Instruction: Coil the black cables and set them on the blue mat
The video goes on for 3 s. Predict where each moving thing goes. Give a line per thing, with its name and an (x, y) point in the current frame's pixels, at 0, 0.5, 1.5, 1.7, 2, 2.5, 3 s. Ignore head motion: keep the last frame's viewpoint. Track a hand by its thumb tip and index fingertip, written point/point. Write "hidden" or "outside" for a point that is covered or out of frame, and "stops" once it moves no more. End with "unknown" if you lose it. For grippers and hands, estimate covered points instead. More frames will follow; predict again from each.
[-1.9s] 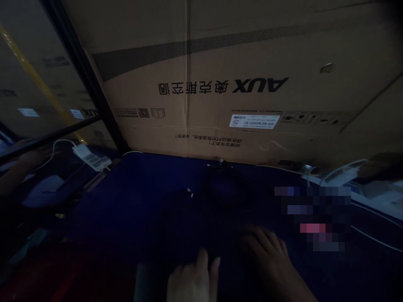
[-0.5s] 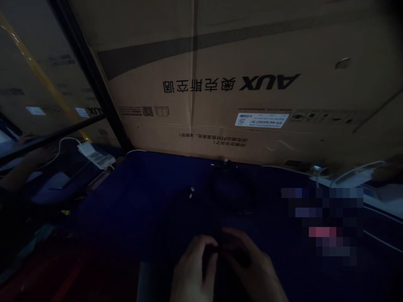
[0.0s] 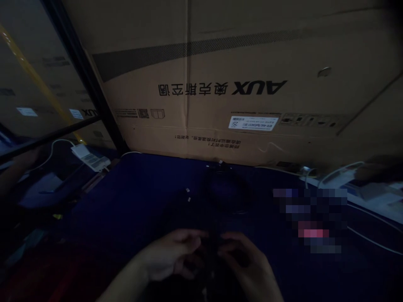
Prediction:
coiled black cable: (183, 242) (187, 244) (190, 245) (192, 239) (196, 238) (194, 235) (188, 228)
left hand: (204, 239)/(208, 236) (212, 252)/(220, 256) (221, 252)/(223, 252) (222, 240)/(224, 241) (223, 238)/(227, 244) (222, 237)/(222, 221) (219, 223)/(213, 209)
right hand: (221, 247)/(218, 238) (219, 255)/(219, 242) (223, 230)/(222, 249) (224, 237)/(218, 238) (224, 238)/(214, 238) (224, 239)/(223, 249) (230, 238)/(223, 238)

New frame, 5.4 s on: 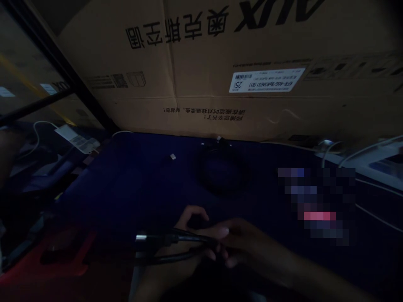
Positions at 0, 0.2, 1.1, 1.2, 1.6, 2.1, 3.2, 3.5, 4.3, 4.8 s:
coiled black cable: (186, 252) (184, 239) (173, 220) (175, 221) (176, 221) (181, 223) (177, 218) (177, 218) (180, 217) (181, 218)
right hand: (211, 236)/(206, 243) (212, 226)/(207, 235) (218, 240)/(205, 235) (219, 227)/(209, 219) (212, 242)/(208, 228) (223, 249)/(214, 248) (215, 232)/(208, 229) (216, 243)/(208, 241) (207, 241)/(204, 247) (214, 235)/(209, 240)

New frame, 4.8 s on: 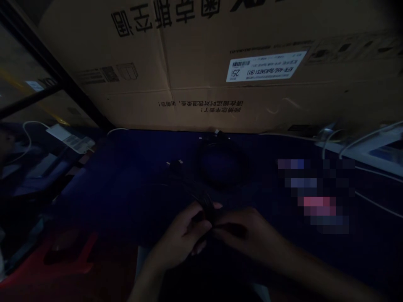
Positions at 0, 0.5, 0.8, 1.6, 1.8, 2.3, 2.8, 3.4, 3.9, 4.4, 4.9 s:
coiled black cable: (180, 215) (179, 215) (180, 214) (180, 214) (179, 213) (178, 209) (177, 208) (178, 212) (174, 230) (169, 236) (167, 241)
left hand: (211, 219)/(219, 206) (212, 215)/(219, 204) (210, 215)/(216, 202) (209, 214)/(214, 206) (210, 215)/(215, 207) (211, 210)/(213, 199) (206, 212)/(203, 197) (160, 193)/(160, 196) (139, 227)/(151, 204) (134, 221)/(145, 242) (129, 230)/(143, 241)
right hand: (214, 230)/(209, 235) (211, 225)/(206, 206) (217, 222)/(211, 228) (213, 229)/(215, 224) (211, 230)/(216, 224) (217, 225)/(208, 224) (214, 220)/(214, 230) (258, 166)/(253, 159) (257, 168)/(254, 167) (261, 170)/(256, 170) (277, 168)/(270, 169)

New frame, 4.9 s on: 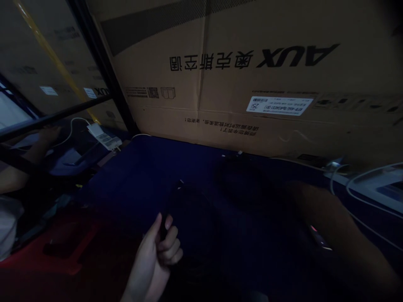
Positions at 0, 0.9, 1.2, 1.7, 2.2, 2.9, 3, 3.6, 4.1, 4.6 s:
coiled black cable: (190, 231) (214, 230) (216, 228) (212, 219) (207, 217) (205, 213) (205, 213) (201, 216) (181, 223) (176, 247)
left hand: (161, 214)/(167, 229) (236, 251)/(238, 256) (234, 247)/(234, 247) (233, 237)/(233, 220) (223, 236)/(221, 213) (218, 233)/(230, 211) (221, 237)/(231, 213) (226, 221)/(238, 217) (213, 247)/(221, 235) (198, 262)/(210, 250)
right hand: (288, 190)/(280, 189) (228, 236)/(227, 239) (234, 225)/(229, 237) (237, 224)/(224, 209) (241, 219)/(229, 207) (238, 218)/(225, 208) (236, 222)/(225, 210) (229, 233)/(218, 212) (212, 246)/(208, 231) (197, 269)/(192, 257)

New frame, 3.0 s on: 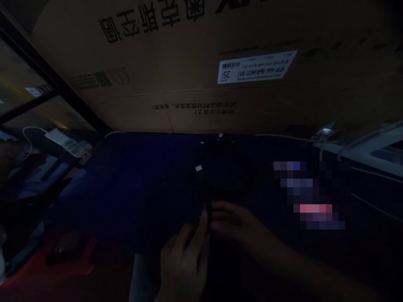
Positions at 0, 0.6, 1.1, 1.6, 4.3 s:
coiled black cable: (179, 216) (171, 224) (150, 234) (142, 267) (166, 241)
left hand: (200, 237)/(206, 213) (195, 229)/(215, 215) (178, 264)/(198, 238) (158, 288)/(184, 258) (200, 266)/(204, 229)
right hand: (209, 225)/(203, 208) (199, 242)/(190, 215) (178, 263)/(183, 237) (161, 293)/(163, 272) unknown

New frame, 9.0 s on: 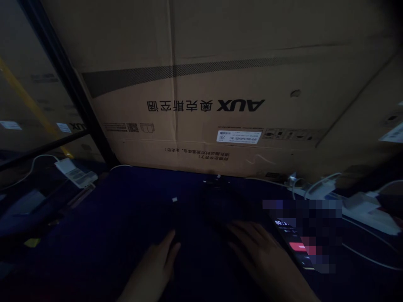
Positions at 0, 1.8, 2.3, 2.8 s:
coiled black cable: (150, 235) (153, 219) stops
coiled black cable: (225, 211) (185, 288) (185, 282) (185, 281)
left hand: (177, 243)/(177, 234) (215, 263)/(207, 271) (214, 255)/(209, 267) (214, 254)/(210, 264)

